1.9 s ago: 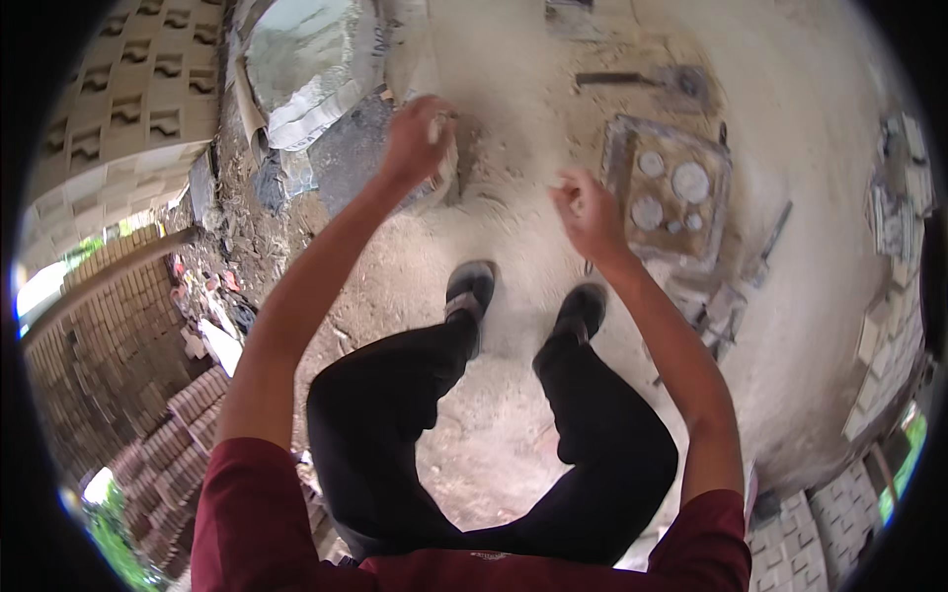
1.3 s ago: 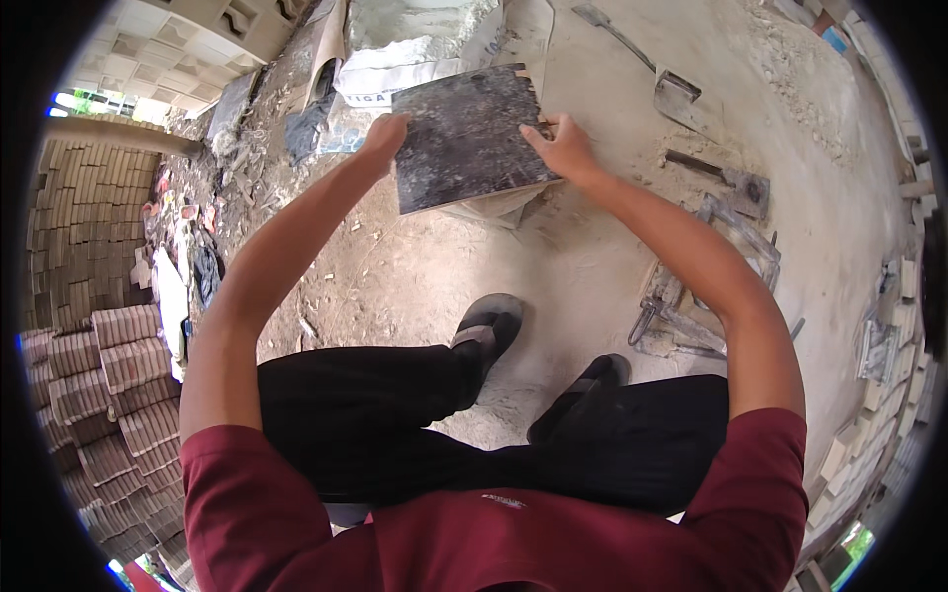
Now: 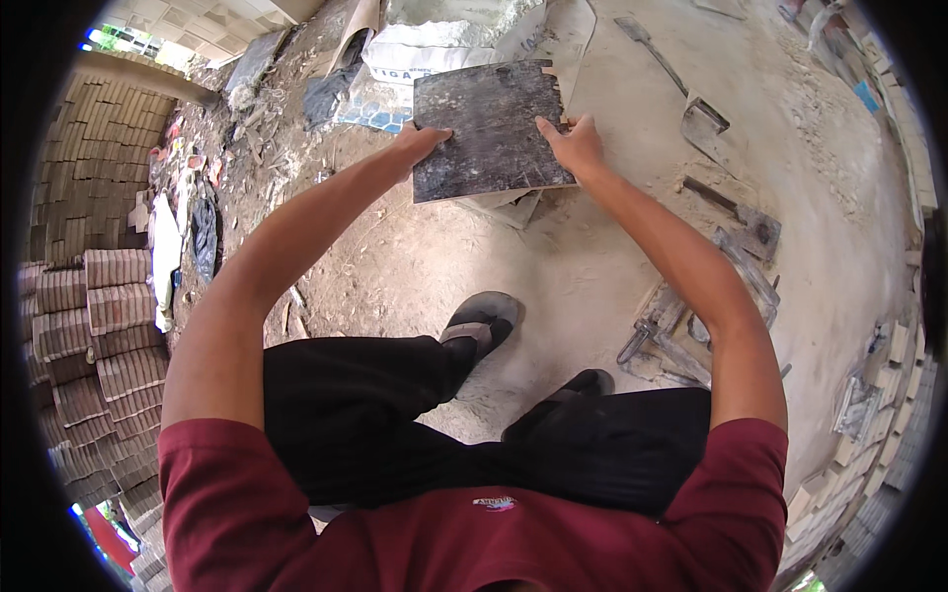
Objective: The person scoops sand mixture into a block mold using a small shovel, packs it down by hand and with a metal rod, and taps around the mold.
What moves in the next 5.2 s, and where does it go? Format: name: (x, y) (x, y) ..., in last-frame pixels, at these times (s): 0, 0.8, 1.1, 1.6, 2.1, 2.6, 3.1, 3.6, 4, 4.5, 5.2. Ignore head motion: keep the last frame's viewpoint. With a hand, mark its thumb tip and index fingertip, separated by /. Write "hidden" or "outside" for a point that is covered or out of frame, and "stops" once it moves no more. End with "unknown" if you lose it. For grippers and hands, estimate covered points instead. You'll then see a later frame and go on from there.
dark rectangular board: (490, 129) (492, 132) (502, 107) stops
square block mold with round cores: (704, 308) (704, 308) (704, 308) (704, 308) (708, 313) (668, 289) stops
wide square-bladed trowel: (744, 221) (744, 221) (744, 221) (744, 221) (744, 221) (744, 221) (744, 221) (743, 220) (735, 213) (796, 243) (759, 401)
left hand: (447, 131)/(432, 131) (454, 104)/(424, 79) (647, 148)/(635, 132) (698, 273)/(665, 265) (681, 282)/(669, 285) (618, 252)/(609, 256) (661, 174)/(641, 145) (711, 201)/(713, 167) (699, 203)/(702, 187) (772, 254)/(764, 241) (683, 373)/(688, 365)
right hand: (538, 121)/(571, 126) (577, 133)/(607, 132) (721, 204)/(742, 206) (758, 349)/(743, 353) (759, 341)/(740, 341) (719, 314)/(701, 308) (736, 313)/(730, 320) (741, 252)/(742, 264) (741, 221)/(735, 232) (793, 243)/(772, 249) (732, 425)/(734, 434)

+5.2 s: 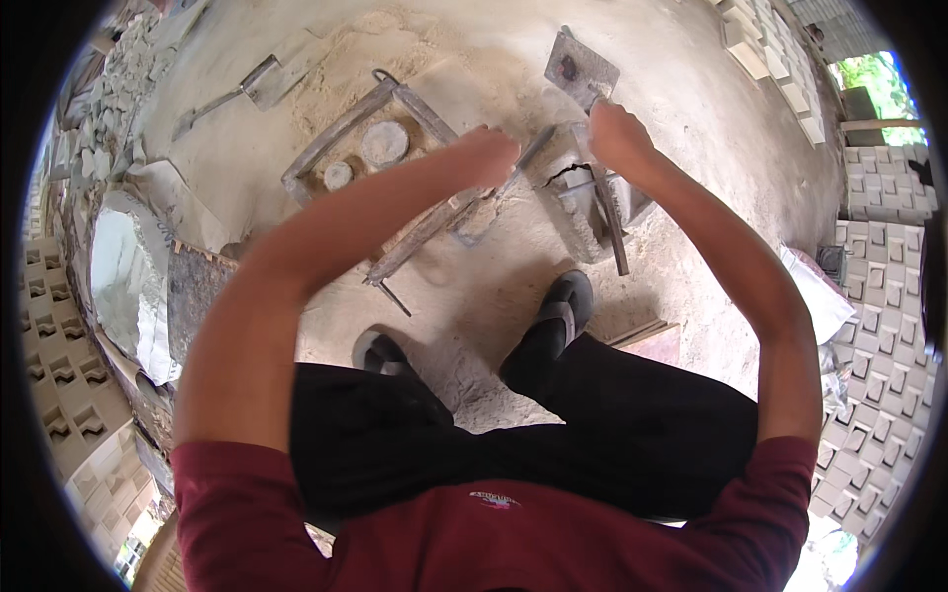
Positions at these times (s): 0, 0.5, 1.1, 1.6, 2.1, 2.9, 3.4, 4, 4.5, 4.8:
wide square-bladed trowel: (587, 78) (582, 79) (509, 94) (505, 25) outside outside (419, 17) (397, 51) (326, 68) (317, 57)
flat plastering float with handle: (281, 77) (281, 77) (281, 77) (281, 77) (281, 77) (281, 77) (270, 85) (238, 115) stops
left hand: (503, 171)/(500, 161) (521, 151)/(509, 145) (349, 102)/(339, 102) (343, 98)/(336, 110) (346, 104)/(339, 114) (263, 79)/(242, 64) (242, 102)/(231, 102) (297, 131)/(287, 144) (325, 138)/(320, 144) (325, 137)/(321, 143)
right hand: (589, 125)/(604, 123) (562, 95)/(573, 102) (507, 115)/(515, 115) (512, 39)/(520, 40) outside (444, 8)/outside (450, 23)/(442, 13) (409, 42)/(400, 36) (353, 51)/(347, 48) (351, 47)/(339, 46)

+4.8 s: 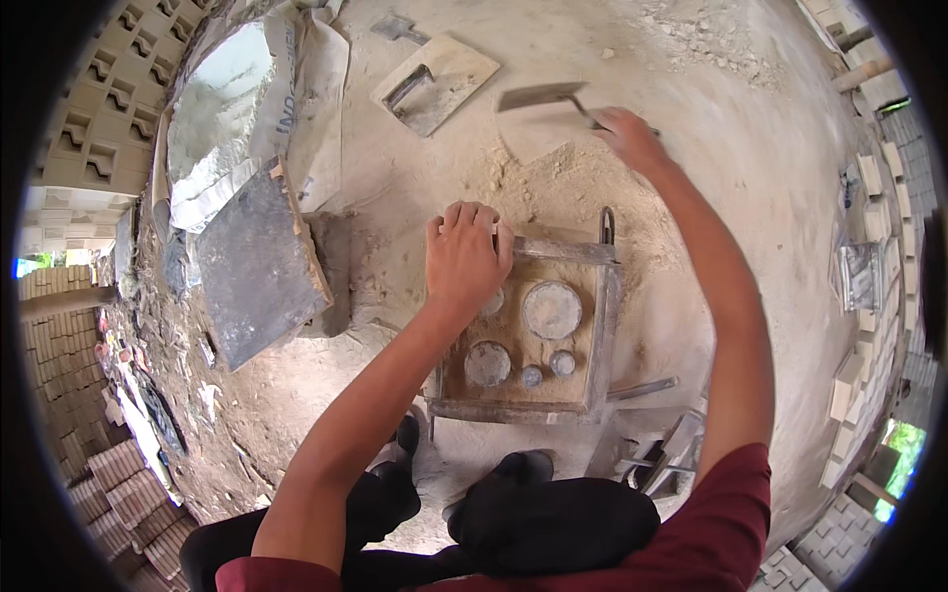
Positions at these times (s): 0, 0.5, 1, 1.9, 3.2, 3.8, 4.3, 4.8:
wide square-bladed trowel: (555, 99) (609, 172) (650, 161) (640, 330) (759, 406) (670, 411) (526, 431) (572, 451)
narrow long-handled metal spade: (633, 391) (633, 391) (633, 391) (633, 391) (649, 364) (717, 368) (634, 401) (588, 403)
left hand: (502, 224)/(492, 220) (499, 223)/(489, 220) (494, 222)/(483, 220) (503, 209)/(486, 204) (634, 366)/(633, 353) (794, 224)/(772, 240) (763, 259)/(726, 272) (667, 241)/(652, 256)
right hand: (597, 133)/(586, 117) (659, 178)/(641, 166) (680, 203)/(682, 192) (625, 371)/(631, 372) (746, 433)/(736, 431) (700, 421)/(716, 431) (559, 440)/(582, 437) (609, 437)/(634, 449)

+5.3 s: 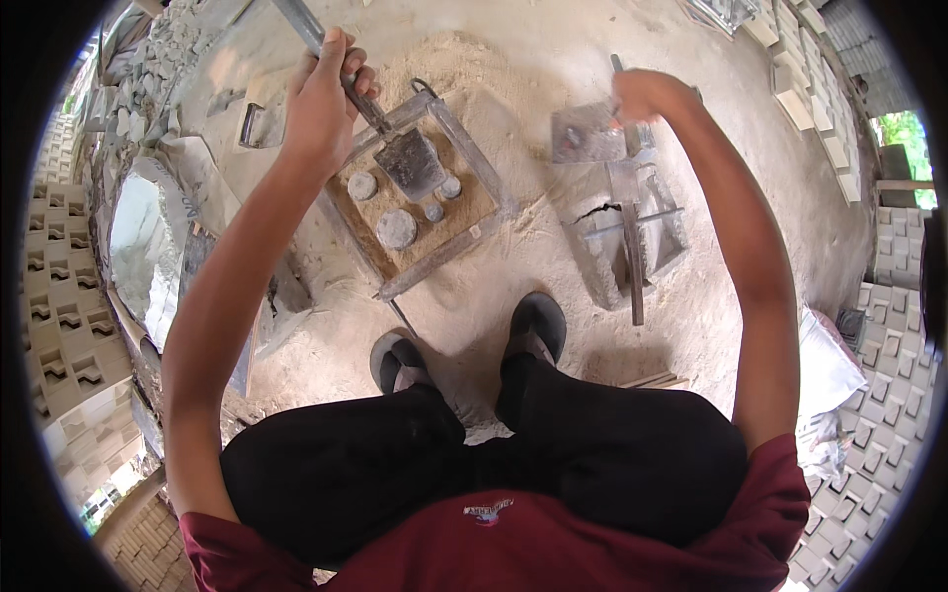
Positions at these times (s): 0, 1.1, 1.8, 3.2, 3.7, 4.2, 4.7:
wide square-bladed trowel: (591, 130) (495, 31) (398, 24) (453, 58) (367, 70) (444, 72) (458, 13)
narrow long-handled metal spade: (378, 121) (330, 99) (247, 131) (222, 133) (257, 93) (287, 89) (289, 59)
left hand: (342, 33)/(357, 45) (252, 62)/(266, 65) (176, 100)/(186, 102) (144, 118)/(154, 116) (179, 74)/(189, 72) (191, 65)/(215, 68) (182, 57)/(220, 50)
right hand: (616, 126)/(635, 121) (510, 39)/(518, 35) (435, 27)/(436, 21) (495, 42)/(480, 40) (402, 51)/(394, 53) (499, 60)/(476, 59) (509, 18)/(492, 11)

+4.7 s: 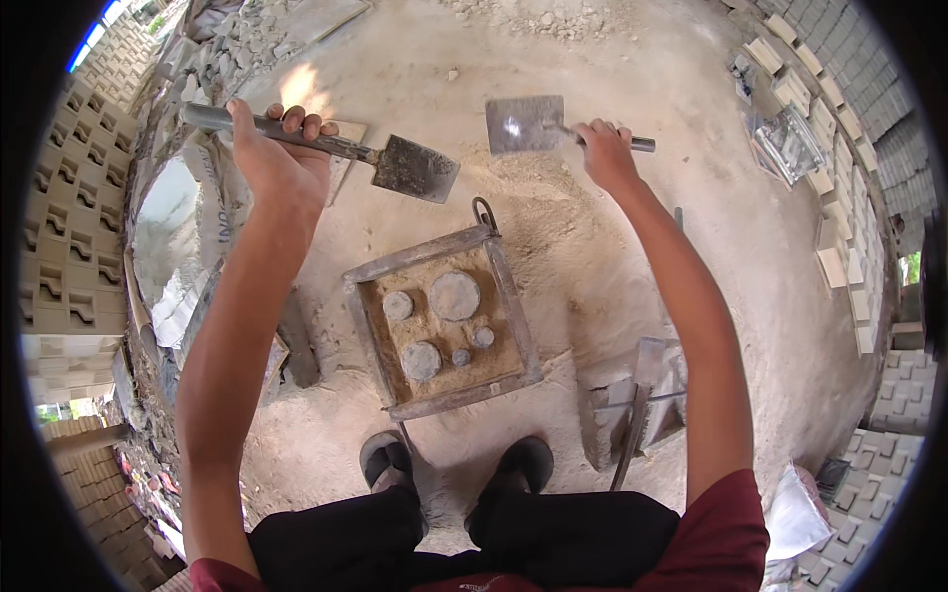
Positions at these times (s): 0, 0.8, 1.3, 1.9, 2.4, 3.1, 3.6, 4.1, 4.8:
wide square-bladed trowel: (539, 127) (514, 152) (454, 145) (575, 131) (560, 153) (607, 192) (624, 209) (604, 220) (606, 237)
narrow long-handled metal spade: (353, 151) (329, 187) (345, 173) (362, 170) (369, 173) (405, 188) (392, 200) (396, 208) (396, 219)
left hand: (236, 107)/(279, 116) (222, 140)/(258, 152) (238, 137)/(279, 145) (258, 130)/(297, 140) (267, 130)/(305, 141) (335, 160)/(360, 168) (355, 199)/(358, 197) (361, 215)/(366, 220) (398, 218)/(392, 213)
right hand: (588, 148)/(573, 134) (562, 155)/(546, 152) (484, 149)/(481, 141) (597, 150)/(596, 143) (600, 179)/(589, 161) (636, 222)/(638, 209) (622, 232)/(637, 231) (598, 241)/(611, 248) (608, 254)/(615, 265)

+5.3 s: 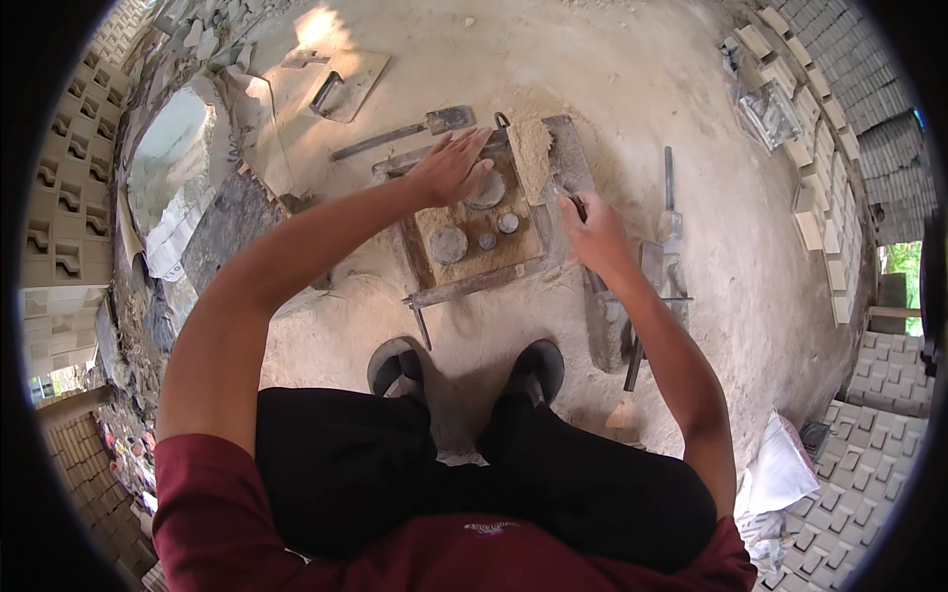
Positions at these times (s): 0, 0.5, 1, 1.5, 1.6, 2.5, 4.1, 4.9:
wide square-bladed trowel: (552, 163) (560, 169) (576, 204) (623, 175) (624, 178) (589, 171) (594, 165) (518, 112)
left hand: (491, 168)/(487, 131) (503, 174)/(506, 133) (526, 199)/(534, 157) (521, 228)/(543, 187) (517, 217)/(538, 178) (485, 137)/(478, 109) (474, 156)/(471, 128) (424, 103)/(431, 108)
right hand: (566, 202)/(571, 211) (550, 211)/(565, 218) (568, 254)/(588, 253) (615, 217)/(633, 218) (616, 206)/(629, 211) (586, 192)/(594, 205) (582, 180)/(595, 190) (536, 162)/(549, 159)

